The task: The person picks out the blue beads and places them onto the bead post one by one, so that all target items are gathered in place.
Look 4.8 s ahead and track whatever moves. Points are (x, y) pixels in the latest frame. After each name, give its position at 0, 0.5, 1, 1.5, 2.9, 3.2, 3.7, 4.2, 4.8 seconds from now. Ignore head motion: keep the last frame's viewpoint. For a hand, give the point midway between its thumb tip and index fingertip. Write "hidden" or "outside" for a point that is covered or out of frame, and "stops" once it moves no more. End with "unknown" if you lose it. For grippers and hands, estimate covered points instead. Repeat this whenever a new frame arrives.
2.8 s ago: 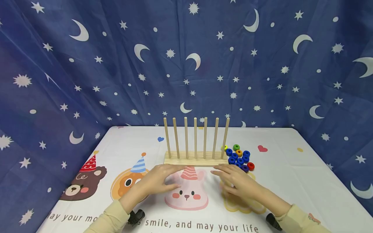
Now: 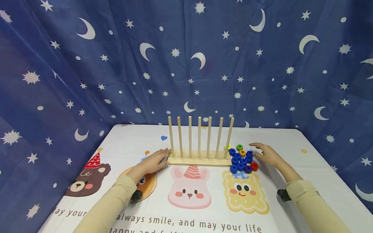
blue wooden bead: (250, 154) (250, 154) (250, 154) (250, 154) (253, 151) (250, 150) (244, 151) (238, 148) (226, 147)
right hand: (250, 149) (251, 152) (249, 154) (250, 155) (251, 152) (248, 150) (242, 151) (235, 149) (224, 146)

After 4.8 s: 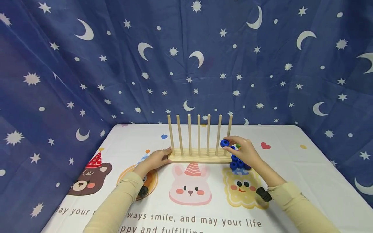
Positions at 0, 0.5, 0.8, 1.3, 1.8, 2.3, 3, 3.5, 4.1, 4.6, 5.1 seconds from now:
blue wooden bead: (225, 144) (214, 140) (208, 136) (196, 133) (188, 125) (182, 117) (179, 111) (179, 113) (178, 121) (182, 153) (182, 153)
right hand: (224, 143) (212, 140) (207, 137) (195, 134) (187, 125) (180, 117) (177, 111) stops

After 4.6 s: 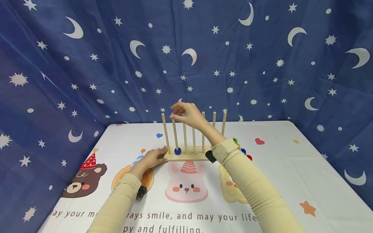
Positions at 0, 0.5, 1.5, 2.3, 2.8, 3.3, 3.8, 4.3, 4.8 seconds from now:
right hand: (170, 113) (171, 112) (173, 108) (179, 107) (185, 112) (195, 115) (211, 121) (227, 125) (233, 130)

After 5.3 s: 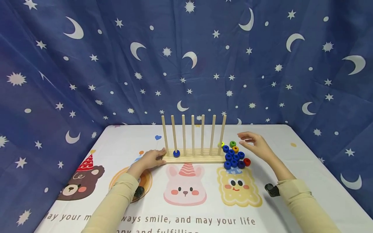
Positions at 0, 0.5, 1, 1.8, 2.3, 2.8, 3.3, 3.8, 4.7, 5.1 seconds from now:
right hand: (238, 138) (242, 143) (241, 148) (240, 153) stops

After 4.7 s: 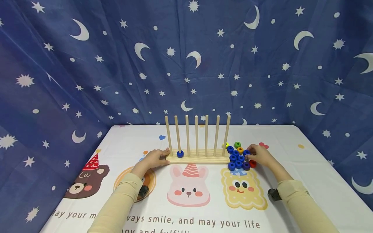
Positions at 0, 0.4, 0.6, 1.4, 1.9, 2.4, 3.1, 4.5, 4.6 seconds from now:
blue wooden bead: (247, 153) (247, 153) (245, 153) (238, 153) (231, 154) (226, 154) (213, 155) (201, 149) (200, 149)
right hand: (246, 155) (245, 155) (244, 155) (236, 155) (229, 154) (223, 155) (212, 155) (199, 150) (198, 150)

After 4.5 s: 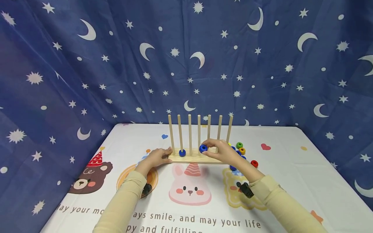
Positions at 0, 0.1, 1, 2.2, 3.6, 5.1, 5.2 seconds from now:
blue wooden bead: (203, 148) (202, 148) (194, 134) (185, 118) (180, 111) (182, 148) (182, 148)
right hand: (202, 150) (201, 149) (193, 134) (183, 118) (178, 111) stops

